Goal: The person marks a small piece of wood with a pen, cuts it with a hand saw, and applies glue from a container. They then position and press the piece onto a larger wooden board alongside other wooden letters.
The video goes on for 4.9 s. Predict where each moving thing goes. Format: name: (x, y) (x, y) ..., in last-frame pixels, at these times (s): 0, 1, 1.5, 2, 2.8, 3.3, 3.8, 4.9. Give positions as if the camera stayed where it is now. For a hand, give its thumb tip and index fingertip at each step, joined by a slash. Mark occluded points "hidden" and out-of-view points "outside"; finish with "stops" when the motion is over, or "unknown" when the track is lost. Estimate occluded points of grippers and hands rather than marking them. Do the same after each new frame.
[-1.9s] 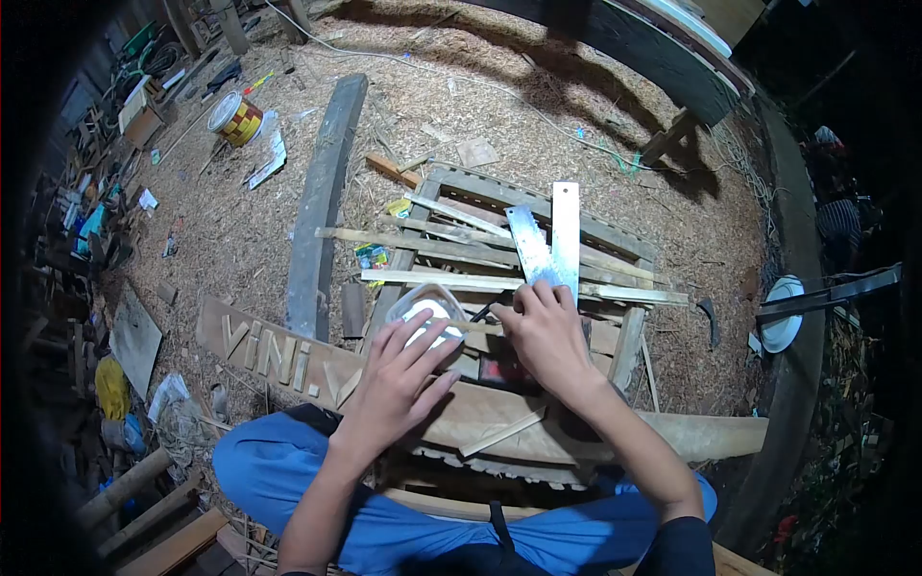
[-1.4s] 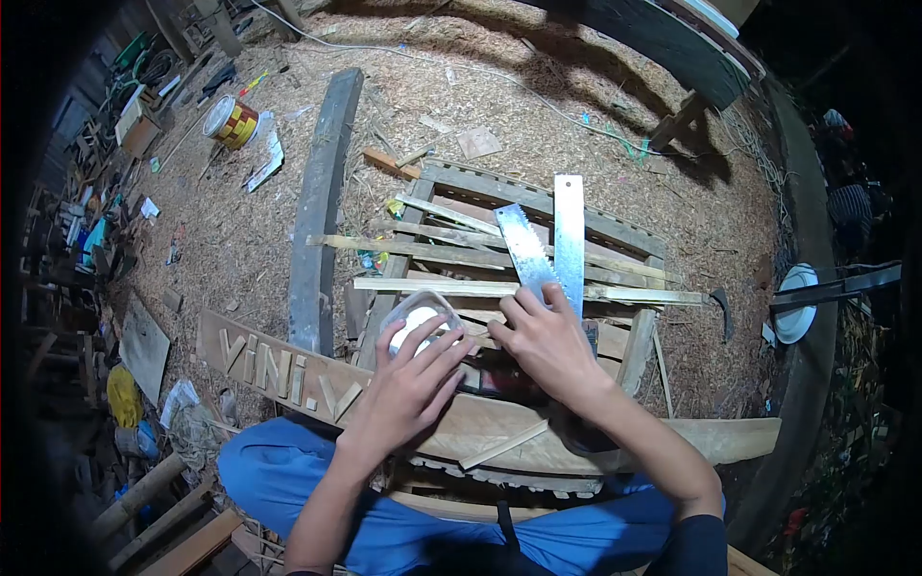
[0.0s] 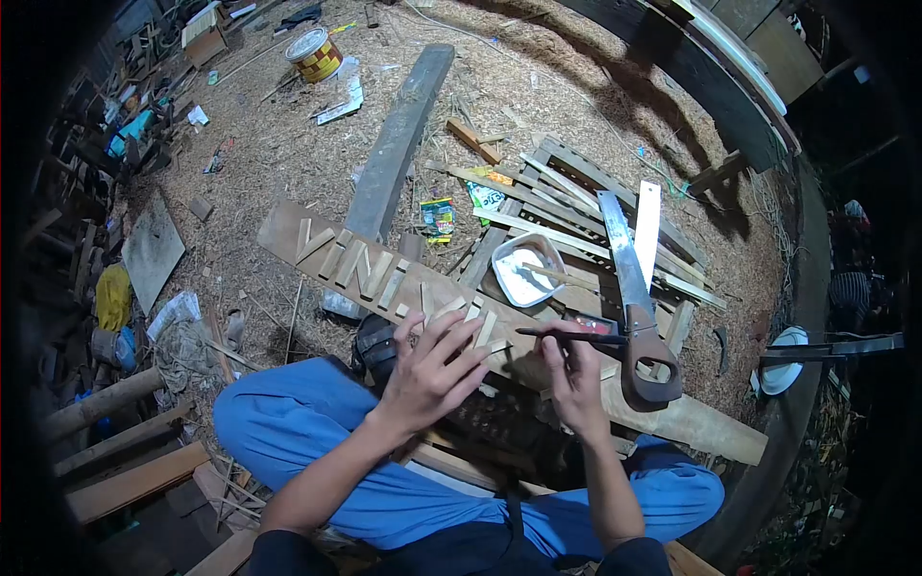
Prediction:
black pen: (571, 336) (540, 361) (538, 362) (539, 361) (539, 361) (574, 327) (539, 313) (540, 302)
right hand: (541, 340)/(535, 326) (508, 354)/(519, 336) (506, 353)/(517, 334) (507, 353)/(516, 332) (506, 352)/(517, 333) (543, 325)/(538, 323) (508, 321)/(508, 318) (508, 313)/(516, 312)

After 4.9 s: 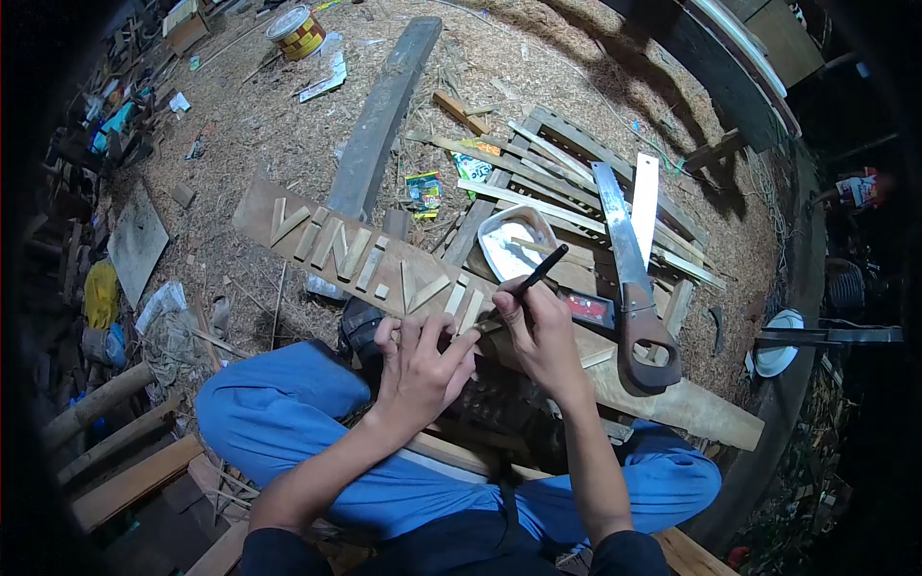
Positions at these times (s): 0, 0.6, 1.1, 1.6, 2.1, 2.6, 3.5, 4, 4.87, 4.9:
black pen: (530, 281) (545, 302) (550, 315) (554, 322) (545, 325) (536, 328) (563, 348) (570, 383) (560, 367) (561, 369)
short wooden piece: (481, 327) (486, 324) (487, 325) (488, 326) (488, 326) (485, 326) (484, 329) (486, 328) (512, 322) (515, 324)
left hand: (465, 353)/(472, 332) (461, 352)/(475, 331) (465, 353)/(474, 329) (463, 355)/(474, 330) (467, 353)/(476, 330) (469, 359)/(473, 330) (473, 362)/(473, 328) (471, 343)/(475, 316) (501, 355)/(520, 320) (502, 353)/(523, 314)
right hand: (495, 292)/(505, 291) (508, 307)/(514, 301) (516, 316)/(520, 315) (516, 319)/(520, 316) (507, 325)/(510, 319) (499, 326)/(502, 323) (506, 343)/(510, 334) (549, 370)/(545, 348) (557, 380)/(551, 361) (558, 379)/(553, 360)

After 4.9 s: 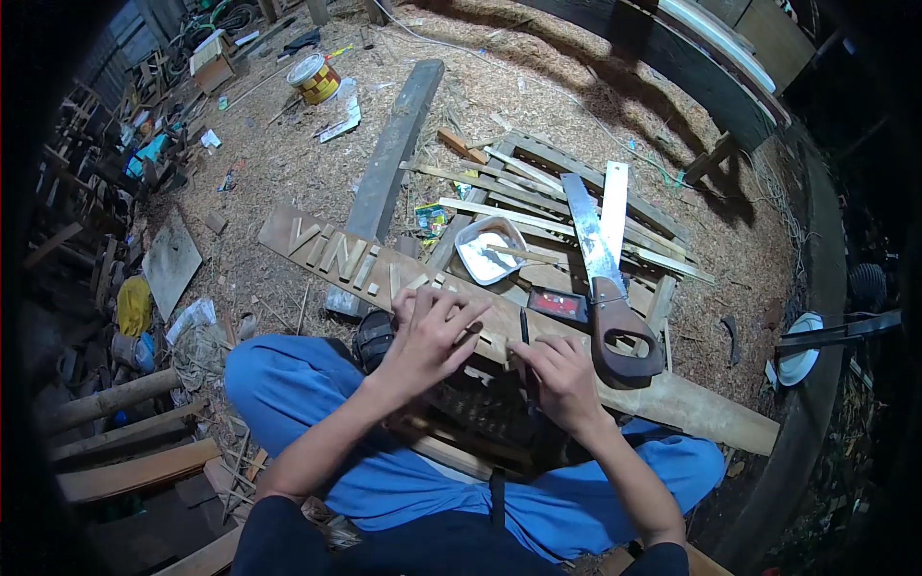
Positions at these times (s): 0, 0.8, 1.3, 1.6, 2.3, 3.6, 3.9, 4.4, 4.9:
black pen: (526, 353) (508, 331) (527, 316) (515, 339) (505, 332) hidden (523, 276) stops
short wooden piece: (481, 312) hidden hidden hidden (470, 294) (470, 322) (475, 305) (466, 302) (464, 303)
left hand: (473, 339)/(487, 302) (465, 305)/(471, 287) (473, 320)/(493, 310) (468, 309)/(488, 298) (459, 289)/(468, 282) (467, 309)/(470, 299) (448, 291)/(453, 273) (450, 297)/(453, 283) (448, 299)/(453, 286)
right hand: (524, 363)/(514, 343) (510, 343)/(502, 319) (525, 347)/(517, 327) (539, 343)/(529, 322) (540, 350)/(521, 318) (487, 330)/(485, 313) (490, 318)/(487, 305) (478, 315)/(480, 299) (479, 316)/(480, 299)

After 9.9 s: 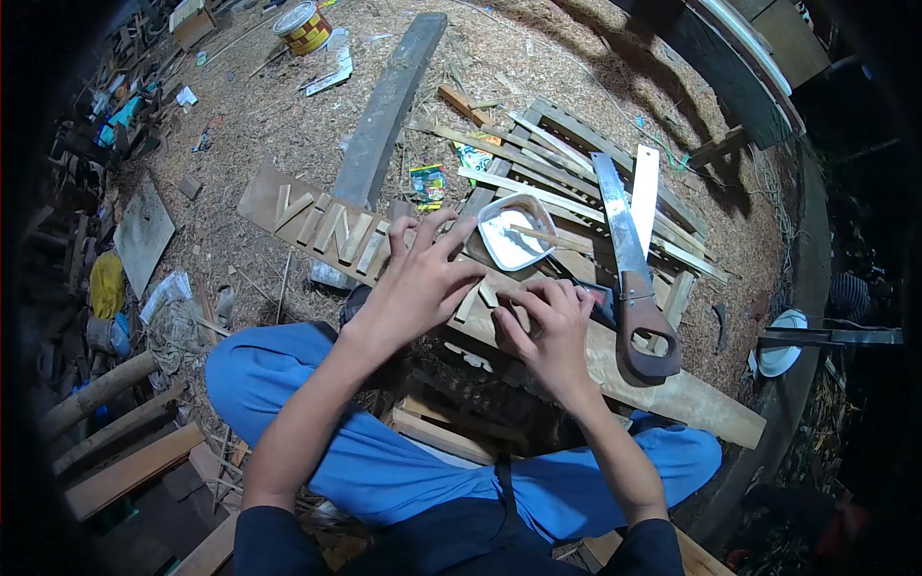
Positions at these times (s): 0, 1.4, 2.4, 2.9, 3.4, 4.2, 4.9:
left hand: (471, 283)/(478, 269) (474, 287)/(479, 277) (474, 288)/(480, 275) (471, 286)/(476, 273) (471, 287)/(477, 274) (494, 283)/(511, 257) (535, 372)/(565, 356)
right hand: (503, 311)/(508, 293) (502, 310)/(504, 292) (501, 311)/(504, 294) (501, 311)/(504, 294) (500, 311)/(501, 291) (537, 317)/(544, 290) (586, 373)/(593, 357)

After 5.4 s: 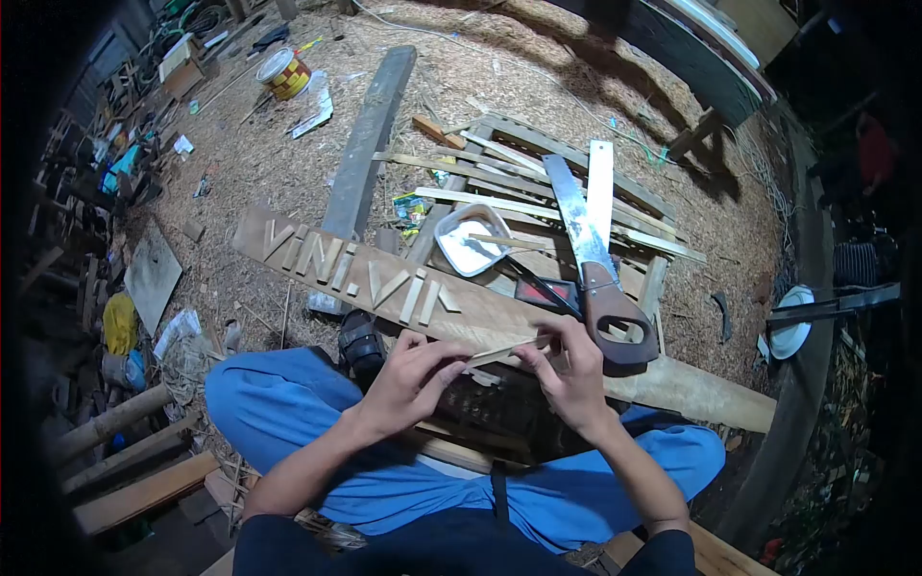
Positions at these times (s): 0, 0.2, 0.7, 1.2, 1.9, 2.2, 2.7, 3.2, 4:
long thin wooden strip: (503, 351) (486, 353) (460, 360) (456, 351) (442, 325) (441, 322) (443, 320) (453, 318) (452, 313)
left hand: (462, 372)/(470, 352) (454, 388)/(465, 357) (459, 392)/(458, 338) (452, 381)/(446, 345) (426, 339)/(426, 318) (425, 337)/(425, 313) (428, 337)/(427, 323) (429, 331)/(424, 315) (427, 332)/(428, 321)
right hand: (516, 348)/(532, 322) (497, 332)/(522, 290) (468, 341)/(477, 313) (479, 348)/(467, 323) (474, 337)/(458, 320) (461, 334)/(455, 318) (460, 328)/(458, 306) (479, 325)/(485, 290) (477, 314)/(477, 299)

